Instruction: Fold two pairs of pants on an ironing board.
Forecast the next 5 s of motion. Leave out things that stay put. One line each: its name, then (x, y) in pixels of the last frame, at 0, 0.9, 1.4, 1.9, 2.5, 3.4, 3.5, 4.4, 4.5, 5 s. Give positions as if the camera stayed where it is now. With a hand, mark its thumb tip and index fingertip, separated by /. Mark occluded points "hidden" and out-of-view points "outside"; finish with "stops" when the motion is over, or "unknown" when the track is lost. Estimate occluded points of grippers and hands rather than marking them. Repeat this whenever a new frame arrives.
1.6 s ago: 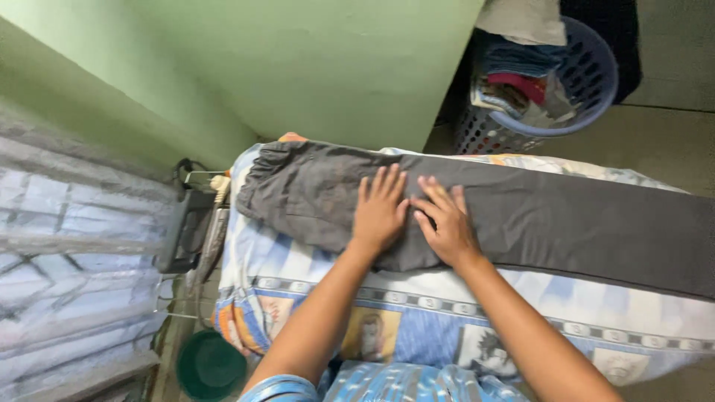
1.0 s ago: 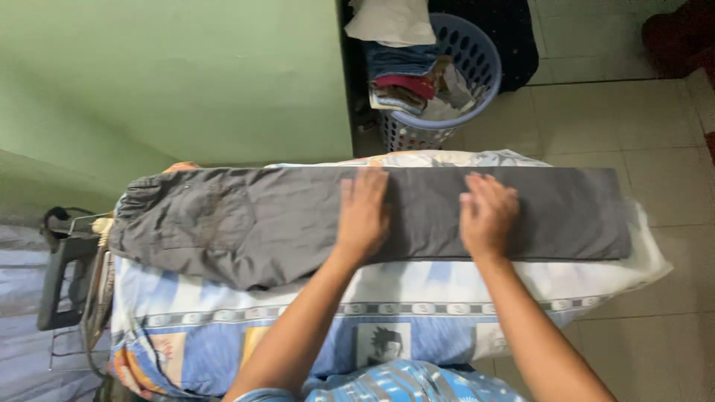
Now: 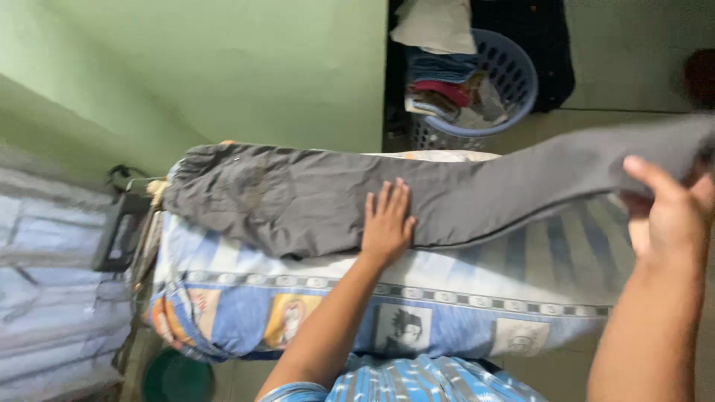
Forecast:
grey pants: (413, 203) (316, 190) (303, 196) (304, 201) (311, 206) (413, 235) (411, 235) (369, 222) (357, 217) (345, 219)
left hand: (408, 216)/(397, 185) (244, 172)/(245, 180) (218, 205)/(180, 184) (269, 187)/(249, 154) (276, 193)/(250, 160) (364, 213)/(350, 179) (359, 207)/(342, 175) (408, 252)/(406, 230) (390, 276)/(395, 255) (343, 216)/(351, 197)
right hand: (620, 170)/(653, 148) (382, 236)/(378, 201) (395, 232)/(389, 214) (327, 192)/(331, 162) (409, 191)/(427, 170) (421, 230)/(426, 198) (450, 228)/(461, 197) (371, 205)/(367, 153) (325, 206)/(315, 163) (381, 190)/(384, 174)

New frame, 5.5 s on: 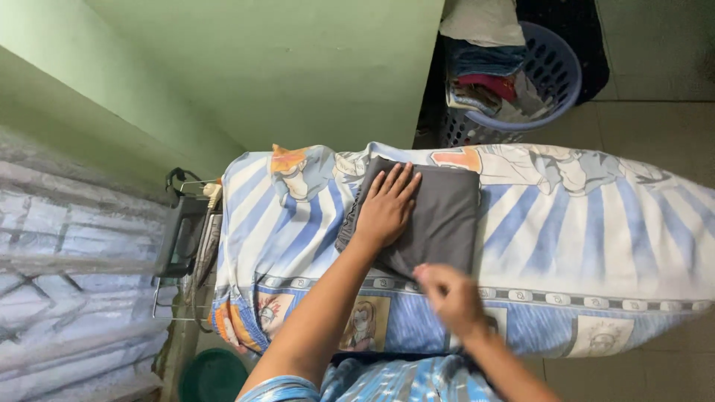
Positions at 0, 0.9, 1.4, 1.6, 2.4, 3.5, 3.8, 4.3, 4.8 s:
grey pants: (419, 221) (460, 184) (472, 233) (491, 229) (462, 236) (396, 207) (396, 207) (458, 231) (492, 229)
left hand: (412, 204)/(417, 174) (407, 194)/(395, 170) (393, 256)/(412, 249) (417, 229)/(441, 208) (295, 235)/(271, 217) (245, 295)/(241, 294) (319, 238)/(311, 209) (325, 202)/(313, 169) (432, 211)/(419, 181)
right hand: (420, 272)/(420, 252) (500, 175)/(497, 162) (537, 265)/(521, 260) (512, 209)/(503, 196) (461, 194)/(487, 159) (270, 160)/(262, 147) (345, 191)/(341, 175) (509, 189)/(506, 177) (462, 223)/(477, 187)

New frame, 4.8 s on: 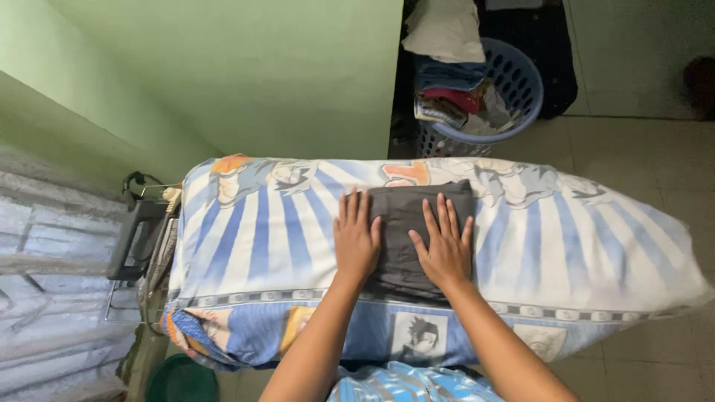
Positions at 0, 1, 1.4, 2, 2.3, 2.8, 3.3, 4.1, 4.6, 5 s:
grey pants: (411, 240) (440, 262) (557, 317) outside outside (714, 327) outside outside outside outside
left hand: (381, 220)/(368, 191) (383, 249)/(378, 238) (483, 275)/(469, 253) outside/(696, 315) outside/(665, 294) (664, 287)/(620, 259) outside outside outside outside
right hand: (411, 232)/(425, 199) (477, 272)/(489, 240) (582, 339)/(609, 308) outside outside outside outside outside outside outside

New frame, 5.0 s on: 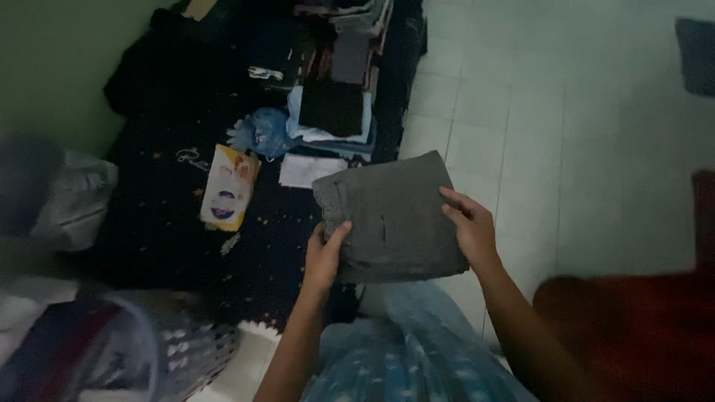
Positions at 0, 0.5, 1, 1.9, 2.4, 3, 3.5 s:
grey pants: (392, 220) (389, 171) (354, 150) (340, 139) (343, 136) (351, 119) (351, 119)
folded white cloth: (311, 171) (311, 171) (311, 171) (311, 171) (310, 168) (321, 202) (324, 148)
left hand: (347, 221)/(336, 218) (354, 153)/(344, 162) (318, 110)/(309, 119) (318, 106)/(312, 93) (296, 141)/(281, 130) (307, 188)/(302, 198) (276, 133)/(274, 140)
right hand: (444, 204)/(441, 189) (427, 125)/(422, 120) (382, 121)/(380, 116) (323, 107)/(324, 93) (336, 114)/(339, 99) (337, 185)/(349, 181) (354, 126)/(356, 121)

